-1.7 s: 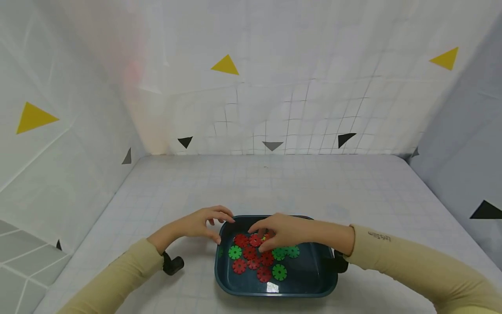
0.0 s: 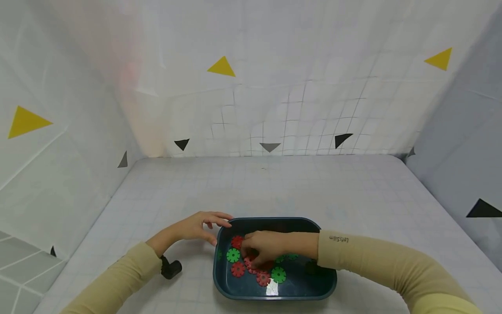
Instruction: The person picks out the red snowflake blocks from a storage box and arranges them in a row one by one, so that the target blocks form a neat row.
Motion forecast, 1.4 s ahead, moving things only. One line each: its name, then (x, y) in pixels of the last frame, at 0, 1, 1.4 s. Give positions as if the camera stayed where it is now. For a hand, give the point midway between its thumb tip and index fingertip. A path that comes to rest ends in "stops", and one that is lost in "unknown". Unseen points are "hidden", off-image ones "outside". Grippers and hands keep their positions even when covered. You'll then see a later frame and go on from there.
right hand: (253, 264) (252, 262) (251, 249)

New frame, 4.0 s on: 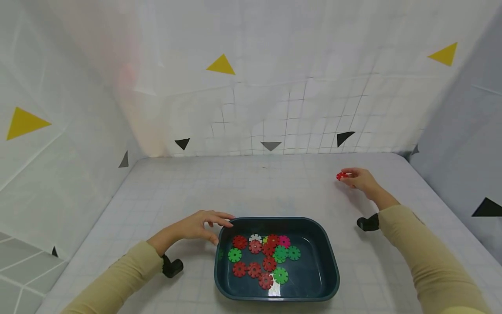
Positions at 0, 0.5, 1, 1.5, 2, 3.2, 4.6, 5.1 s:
red snowflake block: (342, 176) (353, 182) stops
red snowflake block: (240, 270) (240, 270) (240, 270) (240, 270) (240, 270) (240, 270) (243, 266) (247, 258)
right hand: (347, 175) (359, 184) (361, 186) (359, 176) (326, 177) (245, 263) (245, 271) (249, 260)

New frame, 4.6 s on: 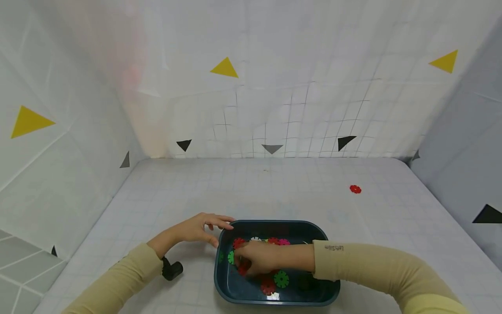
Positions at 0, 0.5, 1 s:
red snowflake block: (243, 269) (247, 260) (256, 243)
right hand: (245, 273) (250, 262) (260, 246)

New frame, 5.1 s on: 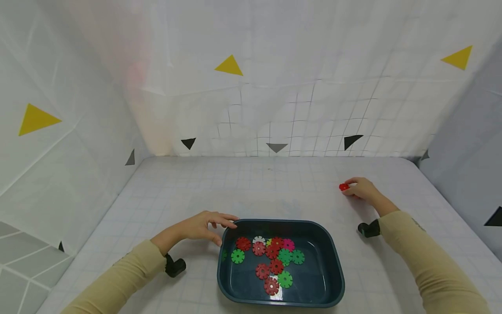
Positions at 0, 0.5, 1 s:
right hand: (351, 189) (352, 186) (345, 162)

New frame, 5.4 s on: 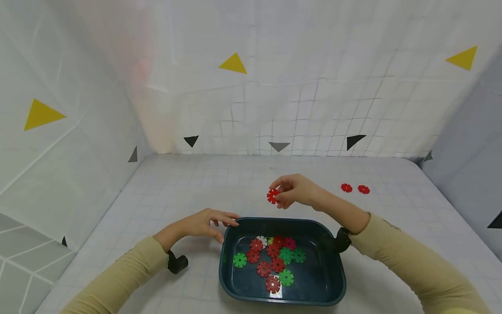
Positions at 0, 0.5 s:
red snowflake block: (273, 196) (296, 179)
right hand: (278, 194) (302, 178)

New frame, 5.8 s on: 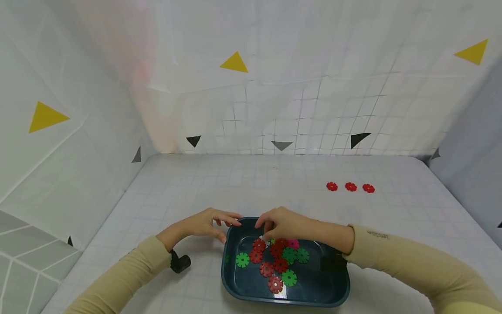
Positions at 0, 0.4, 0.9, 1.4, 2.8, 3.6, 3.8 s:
red snowflake block: (259, 245) (259, 245) (258, 247) (259, 247) (265, 242) (273, 216) (277, 203)
right hand: (265, 235) (261, 246) (258, 255) (259, 258) (267, 251) (275, 217) (281, 204)

